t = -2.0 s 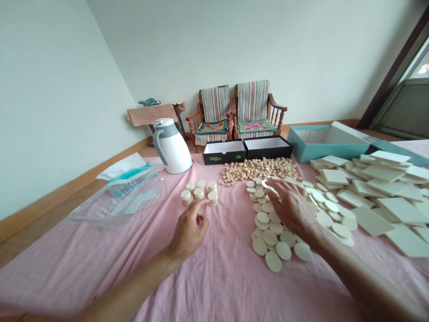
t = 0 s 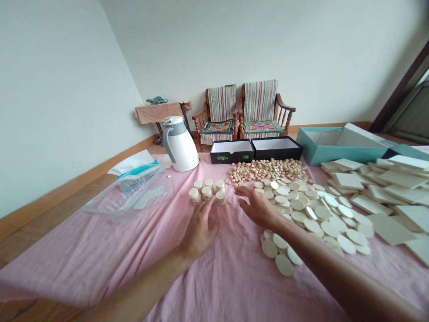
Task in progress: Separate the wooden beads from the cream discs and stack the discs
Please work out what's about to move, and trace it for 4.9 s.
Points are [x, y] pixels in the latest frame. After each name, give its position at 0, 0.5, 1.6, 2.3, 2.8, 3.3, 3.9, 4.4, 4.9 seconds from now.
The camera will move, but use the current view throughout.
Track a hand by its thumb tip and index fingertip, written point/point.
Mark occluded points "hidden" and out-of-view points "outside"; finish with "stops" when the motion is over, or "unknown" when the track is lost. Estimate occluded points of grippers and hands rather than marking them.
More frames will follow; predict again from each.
cream disc: hidden hidden [240, 214] [220, 192] [221, 192] hidden hidden hidden hidden
cream disc: hidden hidden hidden hidden hidden [233, 195] [210, 188] [206, 190] [206, 190]
left hand: [215, 220]/[218, 197] [270, 234]/[275, 219] [239, 218]/[244, 211] [218, 196]/[221, 191] [273, 233]/[276, 223] [233, 202]/[239, 193] [215, 192]/[221, 184] [271, 264]/[280, 251] [264, 248]/[276, 239]
right hand: [243, 200]/[234, 191] [285, 190]/[279, 184] [281, 192]/[275, 186] stops

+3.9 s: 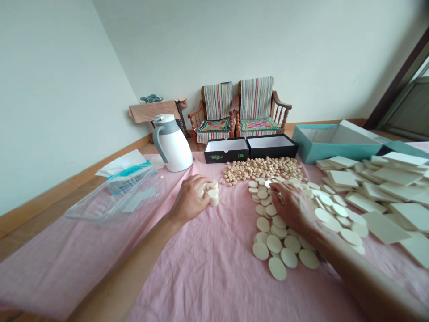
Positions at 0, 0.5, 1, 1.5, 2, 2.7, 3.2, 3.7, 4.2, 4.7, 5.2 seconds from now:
cream disc: [261, 251] [262, 253] [258, 246] [187, 218] [181, 220] [181, 220] [181, 220] [181, 220] hidden hidden hidden
cream disc: hidden hidden hidden [260, 237] [260, 237] [260, 237] [261, 243] [217, 227] [183, 219] [186, 216] [186, 216]
left hand: [207, 193]/[214, 184] [263, 269]/[273, 256] [257, 253]/[269, 242] [188, 222]/[192, 216] [182, 206]/[183, 191] [194, 205]/[199, 191] [263, 251]/[271, 242] [220, 235]/[223, 225] [186, 224]/[190, 219] [188, 219]/[191, 214] [257, 242]/[257, 229]

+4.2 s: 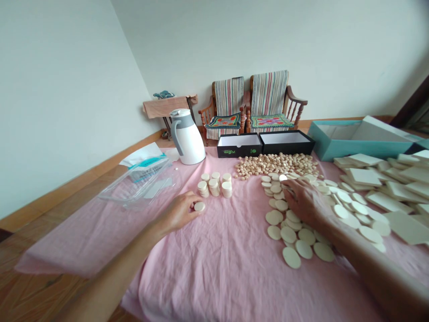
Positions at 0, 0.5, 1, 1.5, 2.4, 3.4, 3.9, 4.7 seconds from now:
cream disc: [272, 217] [272, 217] [272, 218] [249, 212] hidden [203, 202] stops
cream disc: hidden hidden hidden hidden hidden [263, 204] [244, 211] [246, 211]
left hand: [202, 211]/[205, 208] [203, 207]/[206, 203] [271, 231]/[271, 220] [249, 218]/[254, 210] [231, 206]/[240, 200] [264, 207]/[274, 197] [243, 218]/[250, 207] [234, 221]/[242, 215]
right hand: [287, 190]/[282, 185] [287, 191]/[282, 186] [286, 190]/[282, 186] [286, 190]/[282, 188] [287, 188]/[282, 184] [274, 201]/[273, 187] [269, 201]/[265, 188] [278, 195]/[273, 189]

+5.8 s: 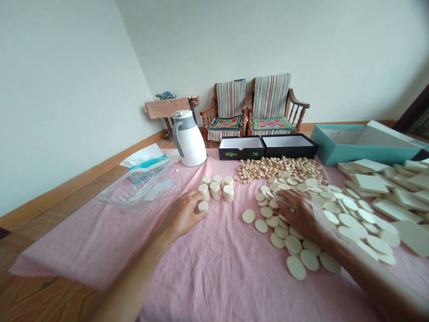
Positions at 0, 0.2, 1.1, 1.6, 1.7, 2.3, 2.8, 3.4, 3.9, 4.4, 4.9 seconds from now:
cream disc: [248, 216] [248, 216] [248, 216] [249, 216] [249, 217] [241, 218] [204, 201] [203, 202] [203, 203] hidden hidden
cream disc: [251, 214] [251, 214] [251, 214] [251, 214] [251, 214] [251, 214] [251, 214] [251, 214] [246, 215] [200, 202] [202, 203]
left hand: [204, 210]/[206, 207] [203, 211]/[206, 207] [204, 211]/[205, 204] [245, 221]/[259, 217] [246, 222]/[257, 220] [240, 224]/[253, 216] [207, 207]/[208, 201] [228, 214]/[231, 209] [247, 220]/[250, 214] [199, 206]/[205, 197] [240, 222]/[246, 217]

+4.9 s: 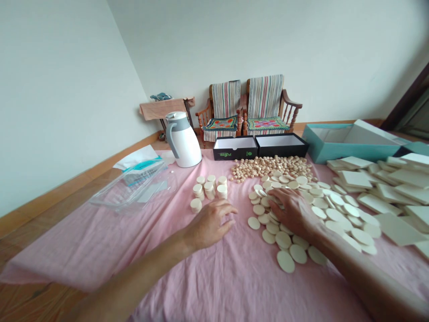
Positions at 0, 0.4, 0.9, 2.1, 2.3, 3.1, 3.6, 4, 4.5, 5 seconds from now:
cream disc: [253, 223] [253, 223] [202, 201] [196, 201] [196, 201] hidden hidden hidden hidden hidden
cream disc: hidden hidden hidden hidden [253, 216] [196, 198] stops
left hand: [233, 221]/[238, 216] [261, 231]/[254, 223] [200, 207]/[207, 195] [256, 215]/[266, 214] [250, 221]/[258, 217] [194, 203]/[200, 193] [193, 205]/[200, 192] [194, 207]/[201, 192] [196, 206]/[201, 192] [195, 220]/[201, 229]

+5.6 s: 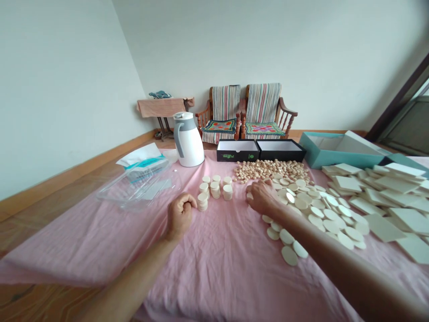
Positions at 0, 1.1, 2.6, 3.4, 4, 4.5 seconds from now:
cream disc: [250, 196] [228, 210] [215, 208] hidden hidden hidden
cream disc: hidden hidden [248, 209] [216, 206] stops
left hand: [188, 206]/[194, 209] [195, 206]/[200, 198] stops
right hand: [250, 196]/[250, 198] [240, 213]/[226, 210] [251, 212]/[247, 210] [219, 212]/[215, 208] [215, 210]/[208, 192] [261, 194]/[257, 194]

